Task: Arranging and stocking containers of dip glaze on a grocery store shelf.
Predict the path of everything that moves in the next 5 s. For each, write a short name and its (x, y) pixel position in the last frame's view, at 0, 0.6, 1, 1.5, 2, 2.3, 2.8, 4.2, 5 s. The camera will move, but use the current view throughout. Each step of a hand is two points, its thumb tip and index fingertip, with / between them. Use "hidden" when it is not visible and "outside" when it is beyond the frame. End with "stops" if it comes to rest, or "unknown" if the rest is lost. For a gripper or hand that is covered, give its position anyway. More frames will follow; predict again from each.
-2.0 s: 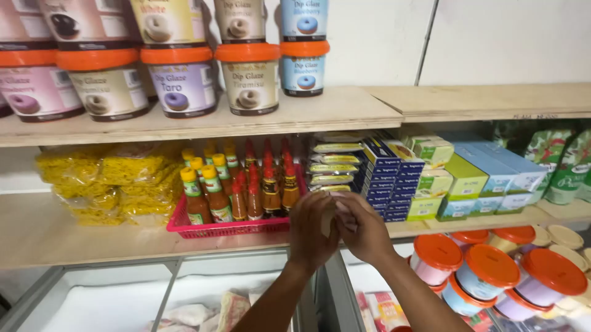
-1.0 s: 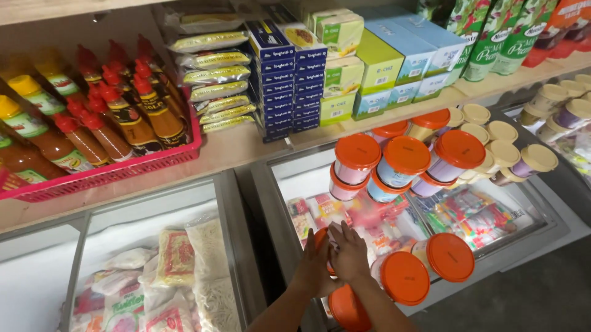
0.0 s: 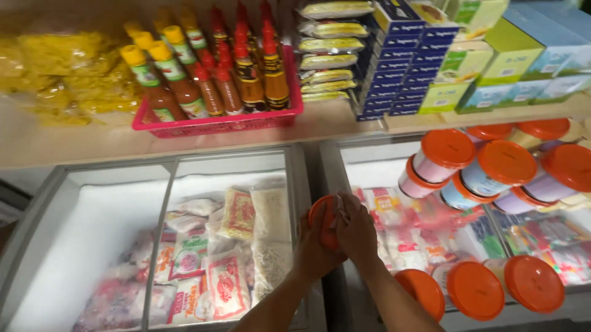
tiramisu dip glaze tub with orange lid: (327, 222) (236, 243) (220, 245) (238, 238) (231, 241) (228, 245) (230, 239) (232, 234) (241, 258)
small pink wiping cloth: (343, 207) (263, 223) (247, 226) (229, 240) (222, 233) (253, 222) (254, 222) (246, 225) (284, 248)
left hand: (353, 251)/(323, 203) (268, 265)/(236, 223) (249, 266)/(221, 228) (242, 253)/(220, 225) (243, 257)/(217, 228) (253, 265)/(222, 229) (251, 256)/(224, 226) (243, 248)/(220, 223) (227, 240)/(246, 233)
right hand: (339, 210)/(340, 191) (260, 235)/(259, 215) (243, 242)/(239, 225) (227, 257)/(224, 242) (212, 256)/(212, 240) (242, 239)/(249, 222) (241, 235)/(251, 221) (229, 252)/(234, 232) (276, 226)/(260, 237)

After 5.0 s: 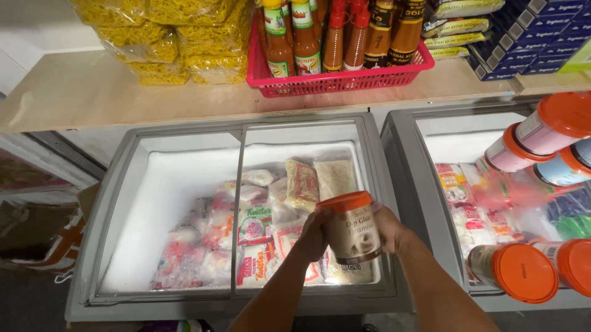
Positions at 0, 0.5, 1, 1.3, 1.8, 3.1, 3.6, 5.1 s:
tiramisu dip glaze tub with orange lid: (350, 227) (342, 208) (326, 186) (340, 182) (375, 137) outside outside outside
small pink wiping cloth: (379, 221) (370, 204) (352, 225) (357, 200) (407, 153) outside outside outside
left hand: (327, 210)/(339, 205) (348, 205)/(334, 193) (336, 184)/(310, 180) (357, 189)/(325, 170) (402, 151)/(357, 119) unknown
right hand: (369, 199)/(351, 210) (380, 196)/(371, 198) (366, 210)/(351, 212) (370, 186)/(361, 180) (413, 143)/(405, 131) outside outside outside

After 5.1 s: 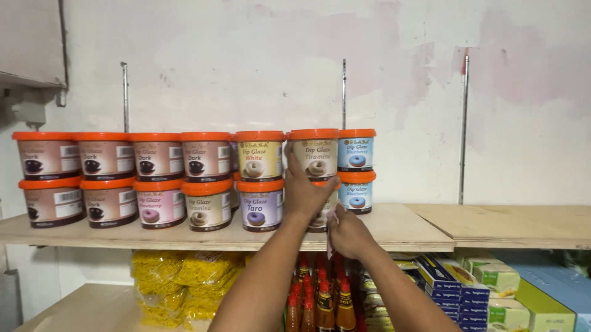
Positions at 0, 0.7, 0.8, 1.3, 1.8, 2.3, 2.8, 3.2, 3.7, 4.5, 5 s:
small pink wiping cloth: (331, 226) (336, 228) (335, 230) (332, 227) (335, 214) (334, 216) (334, 205) (326, 232) outside outside outside
left hand: (338, 180)/(289, 143) (329, 214)/(296, 195) (328, 214)/(296, 195) (326, 213)/(292, 191) (326, 212)/(291, 190) (326, 212)/(290, 191) (324, 220)/(289, 200) (325, 251)/(306, 220) outside outside outside
right hand: (331, 217)/(340, 203) (338, 212)/(341, 196) (339, 213)/(340, 196) (336, 213)/(338, 197) (331, 216)/(337, 195) (330, 221)/(337, 198) (329, 232)/(329, 206) (338, 269)/(322, 238) outside outside outside

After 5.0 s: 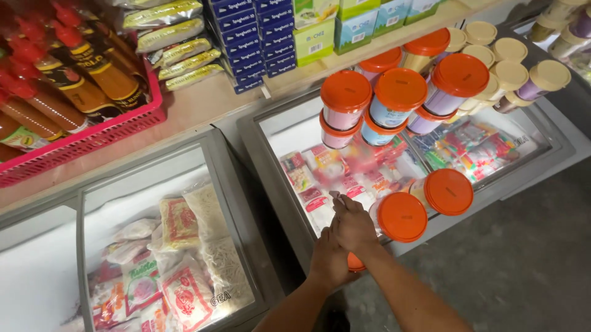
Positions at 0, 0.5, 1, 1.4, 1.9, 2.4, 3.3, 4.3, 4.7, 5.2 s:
tiramisu dip glaze tub with orange lid: (351, 255) (346, 241) (278, 226) (211, 245) (175, 260) (182, 241) (184, 240) (175, 253) (180, 247) (181, 248)
small pink wiping cloth: (337, 199) (343, 199) (285, 198) (213, 216) (175, 231) (158, 246) (153, 250) (176, 224) (157, 226) (196, 211)
left hand: (362, 271)/(349, 223) (362, 262)/(346, 217) (306, 239)/(277, 206) (237, 252)/(201, 223) (197, 265)/(153, 242) (183, 261)/(147, 239) (188, 262)/(150, 239) (197, 271)/(145, 243) (194, 267)/(152, 240) (205, 267)/(153, 239)
right hand: (336, 219)/(335, 198) (343, 221)/(340, 200) (288, 219)/(281, 204) (225, 242)/(212, 228) (188, 263)/(175, 246) (166, 264)/(154, 251) (166, 269)/(158, 265) (182, 246)/(177, 235) (174, 254)/(165, 238) (208, 222)/(202, 214)

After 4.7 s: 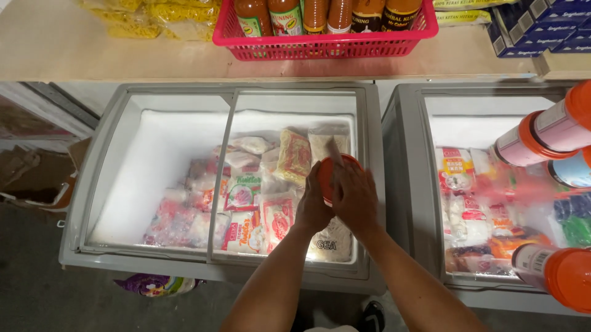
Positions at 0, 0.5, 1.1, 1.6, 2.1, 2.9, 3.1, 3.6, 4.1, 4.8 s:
tiramisu dip glaze tub with orange lid: (336, 180) (340, 181) (342, 170) (341, 171) (335, 187) (333, 169) (320, 159) (338, 158) (348, 163) (343, 173)
small pink wiping cloth: (334, 152) (362, 154) (318, 175) (340, 182) (349, 179) (367, 170) (345, 192) (357, 199) hidden hidden
left hand: (340, 204)/(317, 162) (352, 209)/(321, 162) (344, 188)/(324, 160) (346, 196)/(319, 150) (336, 181)/(326, 170) (344, 163)/(311, 152) (335, 155)/(295, 146) (347, 151)/(310, 149) (345, 170)/(316, 141) (361, 195)/(327, 157)
right hand: (337, 184)/(336, 166) (370, 170)/(365, 160) (340, 190)/(333, 184) (347, 182)/(344, 178) (341, 184)/(350, 161) (368, 172)/(362, 168) (351, 178)/(341, 171) (358, 163)/(342, 163) (366, 163)/(355, 164) (381, 170)/(373, 163)

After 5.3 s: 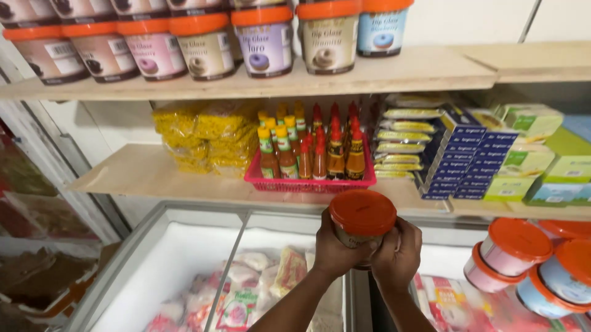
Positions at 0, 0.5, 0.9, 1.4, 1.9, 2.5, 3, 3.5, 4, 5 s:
tiramisu dip glaze tub with orange lid: (362, 225) (383, 147) (393, 92) (403, 23) (395, 40) (389, 31) (389, 30) (389, 31) (387, 32) (391, 23)
small pink wiping cloth: hidden hidden (454, 99) (465, 17) (430, 42) (424, 80) (422, 82) (420, 85) (419, 86) (414, 50)
left hand: (376, 242)/(342, 205) (400, 164)/(358, 120) (421, 101)/(371, 55) (433, 17)/outside (414, 31)/(379, 11) (396, 50)/(360, 6) (399, 46)/(351, 7) (400, 47)/(351, 8) (402, 49)/(356, 23) (399, 58)/(363, 42)
right hand: (393, 228)/(393, 218) (424, 148)/(432, 132) (443, 81)/(454, 63) outside (410, 62)/(446, 6) (396, 64)/(416, 35) (393, 61)/(413, 38) (394, 62)/(415, 43) (393, 64)/(417, 32) (412, 69)/(416, 31)

